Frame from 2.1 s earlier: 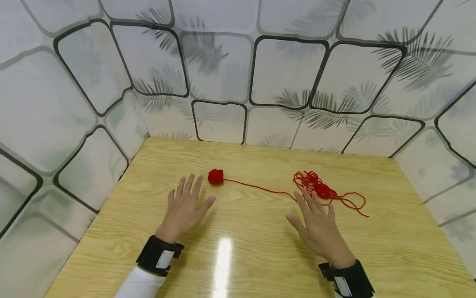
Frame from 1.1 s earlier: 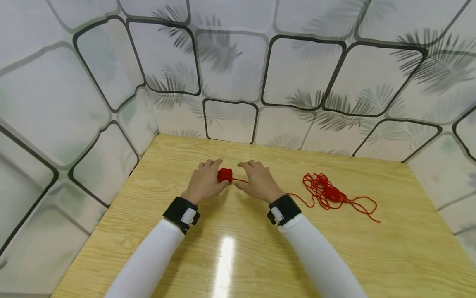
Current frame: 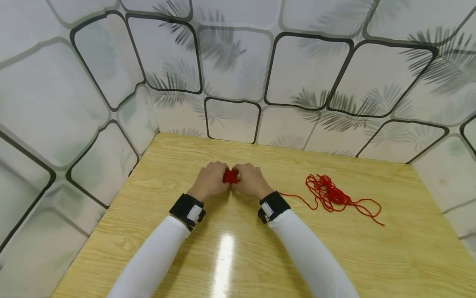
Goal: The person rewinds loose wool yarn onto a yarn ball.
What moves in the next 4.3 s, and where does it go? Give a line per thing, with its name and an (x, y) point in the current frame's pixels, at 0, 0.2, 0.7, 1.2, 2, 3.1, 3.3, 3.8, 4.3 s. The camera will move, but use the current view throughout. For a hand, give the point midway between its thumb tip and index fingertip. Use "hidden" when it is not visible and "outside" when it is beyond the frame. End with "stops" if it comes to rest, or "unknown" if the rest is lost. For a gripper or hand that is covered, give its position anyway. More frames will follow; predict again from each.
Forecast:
red yarn ball: (231, 176) (234, 174) (254, 174) (264, 188) (280, 201) (257, 184) (252, 178) (260, 177) (267, 196)
left hand: (228, 177) (233, 175) (253, 173) (266, 190) (278, 199) (256, 184) (253, 177) (264, 178) (273, 194)
right hand: (231, 178) (236, 176) (259, 177) (271, 191) (282, 201) (295, 197) (287, 204) (278, 217) (299, 195)

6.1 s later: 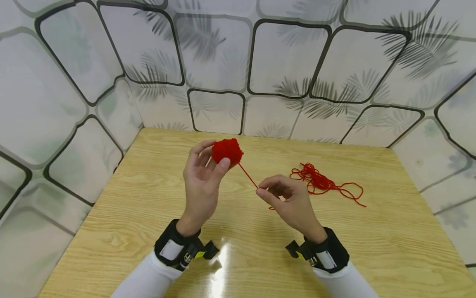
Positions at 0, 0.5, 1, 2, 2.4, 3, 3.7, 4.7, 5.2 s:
red yarn ball: (227, 153) (235, 160) (253, 191) (251, 188) (244, 176) (237, 170) (250, 193) (258, 207) (247, 193)
left hand: (222, 154) (238, 162) (260, 196) (249, 187) (242, 175) (242, 170) (254, 192) (260, 208) (246, 194)
right hand: (260, 192) (264, 196) (279, 170) (264, 175) (252, 199) (253, 210) (266, 172) (251, 165) (245, 188)

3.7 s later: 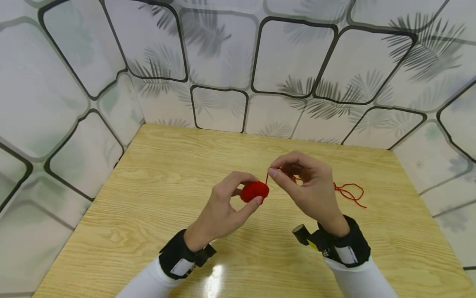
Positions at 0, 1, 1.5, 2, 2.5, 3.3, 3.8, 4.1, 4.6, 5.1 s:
red yarn ball: (254, 192) (264, 206) (253, 192) (239, 169) (241, 170) (258, 197) (263, 205) (260, 200) (247, 179) (243, 177)
loose tangle of red yarn: (320, 181) (320, 181) (320, 181) (320, 181) (320, 181) (314, 191) (310, 197) (312, 190) stops
left hand: (259, 191) (265, 207) (252, 192) (240, 171) (245, 174) (256, 200) (261, 210) (260, 205) (246, 184) (239, 178)
right hand: (272, 171) (256, 164) (249, 187) (248, 208) (258, 215) (265, 167) (258, 159) (252, 170) (248, 196) (251, 203)

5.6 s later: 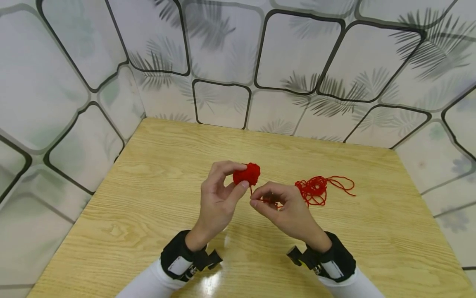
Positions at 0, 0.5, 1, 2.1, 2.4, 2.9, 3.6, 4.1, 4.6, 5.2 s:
red yarn ball: (246, 175) (253, 179) (260, 190) (256, 184) (250, 174) (254, 175) (251, 186) (264, 208) (269, 208) (248, 153)
loose tangle of red yarn: (315, 190) (319, 187) (291, 211) (284, 214) (284, 214) (288, 209) (266, 221) (270, 218) (279, 212) (277, 212)
left hand: (247, 177) (257, 188) (263, 195) (255, 189) (249, 179) (253, 179) (255, 190) (263, 209) (257, 203) (243, 155)
right hand: (252, 203) (262, 194) (272, 173) (255, 180) (256, 193) (263, 201) (283, 177) (305, 145) (299, 152) (266, 204)

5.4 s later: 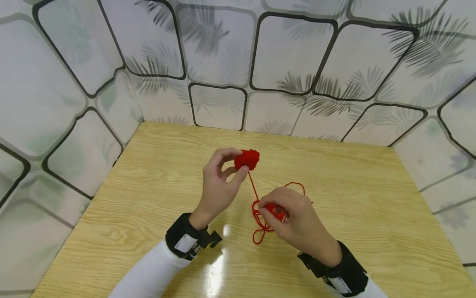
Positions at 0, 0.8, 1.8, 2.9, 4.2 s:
red yarn ball: (246, 160) (265, 203) (246, 168) (261, 199) (251, 181)
left hand: (245, 162) (263, 199) (242, 166) (258, 196) (252, 179)
right hand: (259, 210) (276, 164) (253, 196) (277, 158) (264, 188)

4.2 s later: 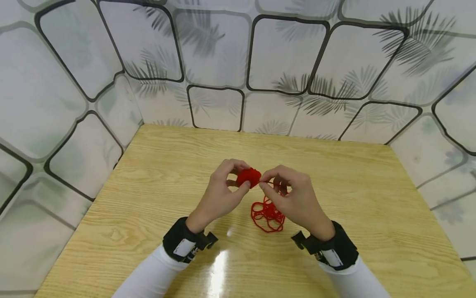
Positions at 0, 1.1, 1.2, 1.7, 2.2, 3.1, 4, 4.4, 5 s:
red yarn ball: (248, 178) (251, 180) (247, 173) (245, 173) (258, 197) (247, 169) (261, 205) (260, 183) (257, 162)
left hand: (249, 176) (244, 175) (241, 169) (243, 170) (257, 190) (243, 169) (259, 201) (254, 180) (254, 159)
right hand: (261, 185) (257, 182) (254, 188) (254, 197) (263, 173) (254, 195) (266, 166) (260, 177) (260, 183)

